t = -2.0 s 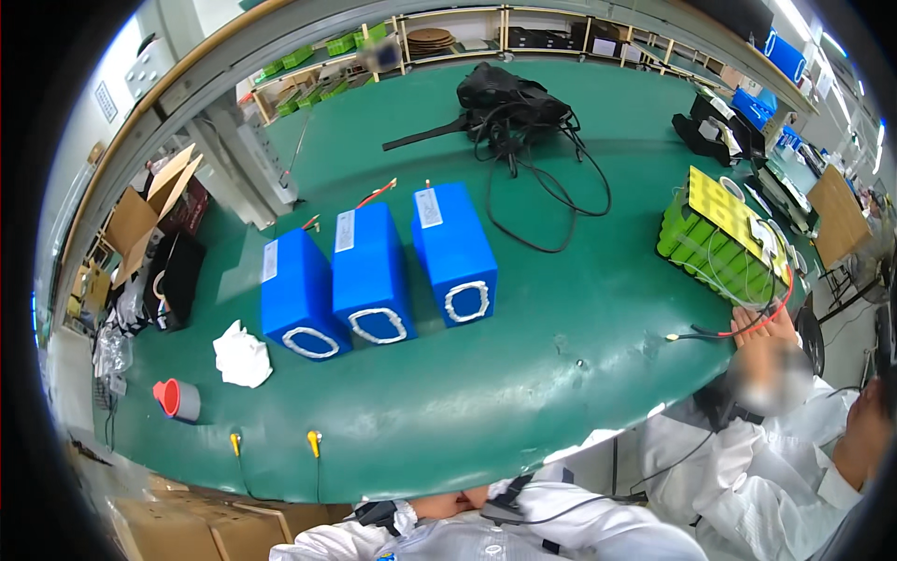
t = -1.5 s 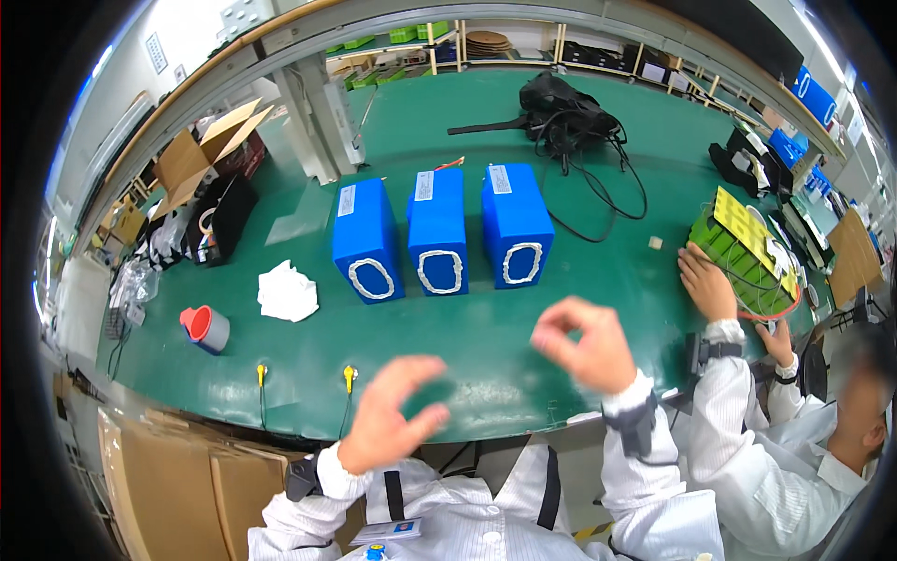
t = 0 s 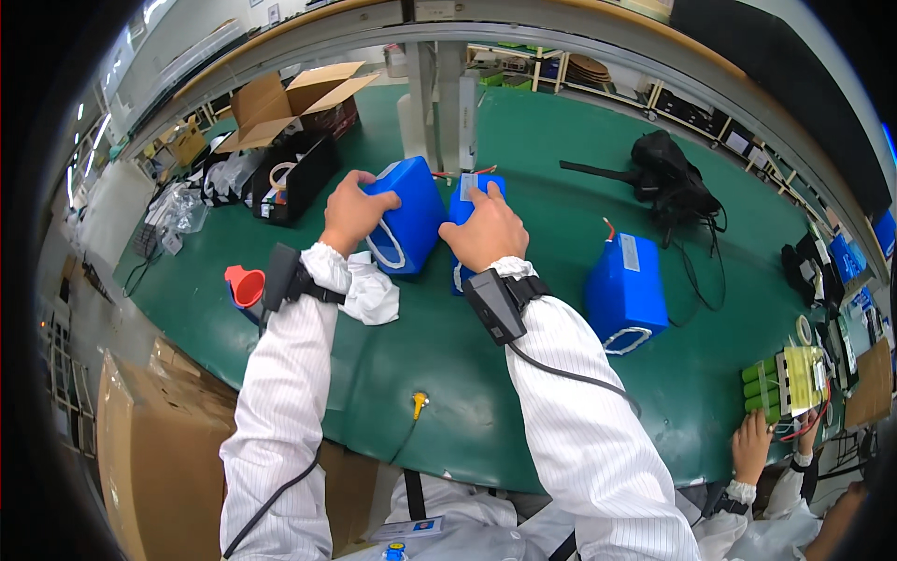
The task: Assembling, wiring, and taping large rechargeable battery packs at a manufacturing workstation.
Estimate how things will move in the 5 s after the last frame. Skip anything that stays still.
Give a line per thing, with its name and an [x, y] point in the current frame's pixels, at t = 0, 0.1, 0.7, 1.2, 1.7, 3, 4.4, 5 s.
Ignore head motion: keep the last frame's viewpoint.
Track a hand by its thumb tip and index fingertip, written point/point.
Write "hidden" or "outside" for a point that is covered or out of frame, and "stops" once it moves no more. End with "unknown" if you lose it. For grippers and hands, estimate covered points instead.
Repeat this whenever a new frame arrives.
blue wrapped battery pack: [404, 213] [399, 212] [391, 207] [378, 200] [370, 195] stops
blue wrapped battery pack: [475, 217] [466, 215] [471, 220] [465, 202] [454, 206] [445, 198] stops
blue wrapped battery pack: [626, 292] [626, 292] [626, 292] [626, 292] [620, 296] [501, 212] [499, 203] [499, 203]
crumpled white cloth: [369, 292] [369, 292] [369, 292] [369, 292] [351, 274] [350, 306] stops
left hand: [391, 201]/[369, 182] [383, 194]/[367, 181] [368, 189]/[355, 184] [383, 207]/[358, 190] [385, 289]/[373, 277] [463, 245]/[418, 224] [540, 381]/[542, 367] [565, 317]/[569, 315]
right hand: [453, 234]/[478, 194] [444, 234]/[468, 194] [449, 233]/[492, 191] [436, 211]/[474, 179] [610, 284]/[643, 228] [487, 180]/[515, 161] [562, 316]/[561, 315] [560, 309]/[559, 315]

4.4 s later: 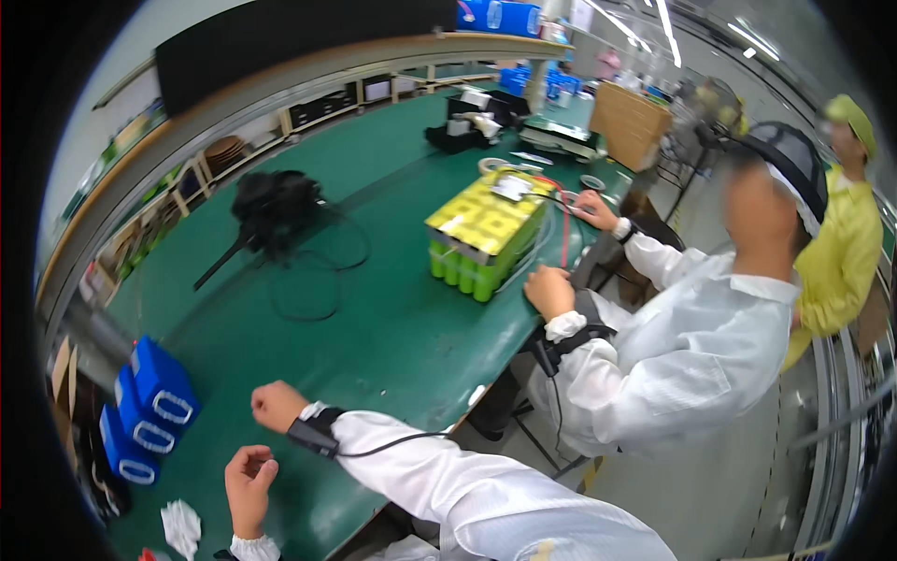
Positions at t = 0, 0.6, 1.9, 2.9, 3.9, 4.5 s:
left hand: [275, 470]/[269, 458] [251, 411]/[258, 403] [245, 415]/[255, 422] [247, 417]/[246, 413] outside/[153, 482] outside/[164, 559]
right hand: [262, 406]/[264, 404] [248, 407]/[257, 409] [251, 421]/[258, 421] [253, 420]/[259, 416] [317, 386]/[318, 279] [476, 202]/[438, 200]

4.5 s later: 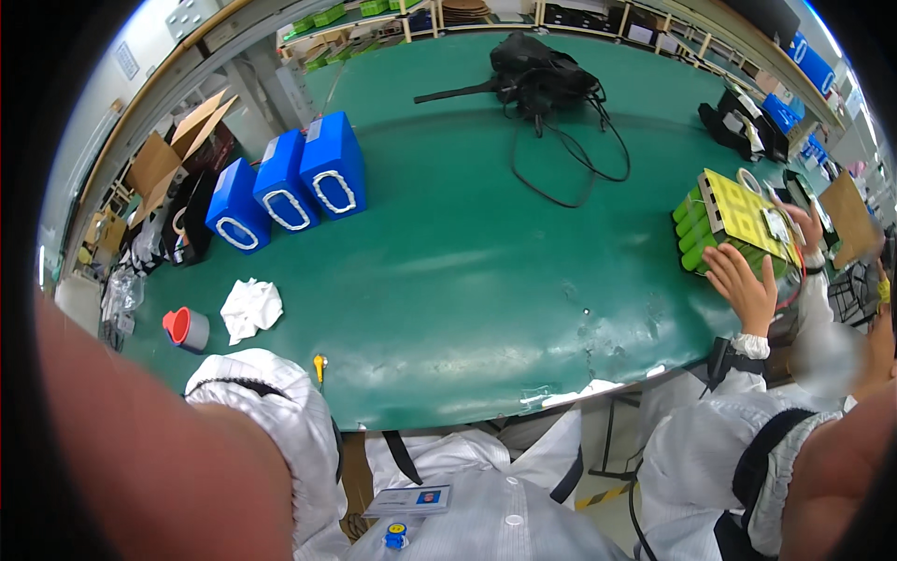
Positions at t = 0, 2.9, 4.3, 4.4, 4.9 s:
right hand: [768, 212]/[726, 178] [731, 180]/[683, 174] [466, 233]/[469, 226] [459, 237]/[463, 227] [466, 226]/[470, 216]

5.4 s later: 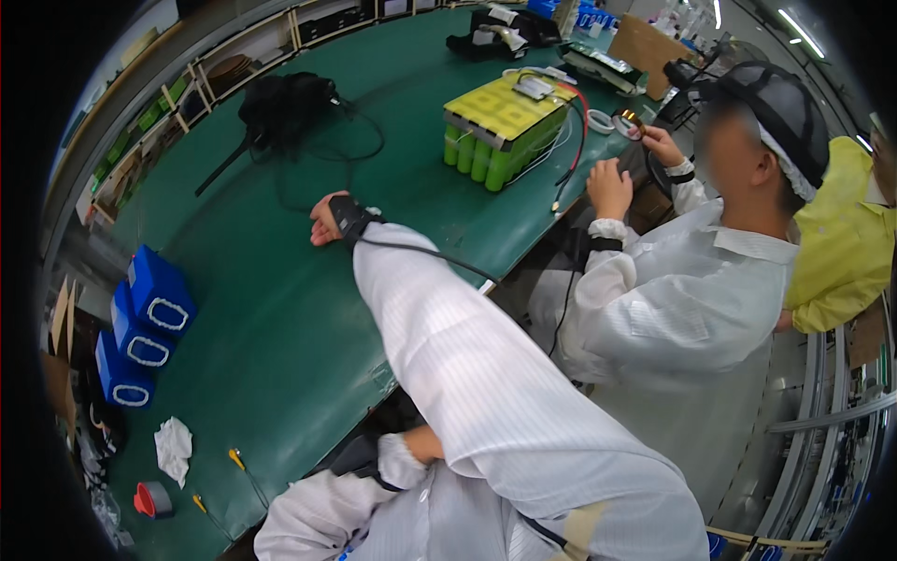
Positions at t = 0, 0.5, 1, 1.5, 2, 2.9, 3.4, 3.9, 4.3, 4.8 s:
left hand: [510, 442]/[524, 412] [465, 465]/[490, 436] [489, 328]/[496, 302] [407, 337]/[404, 321] [397, 320]/[383, 336] [405, 329]/[395, 331] stops
right hand: [322, 208]/[323, 210] [317, 230]/[316, 223] [316, 245]/[317, 233] [315, 237]/[316, 232] [315, 238]/[316, 238] [309, 258]/[310, 259] stops

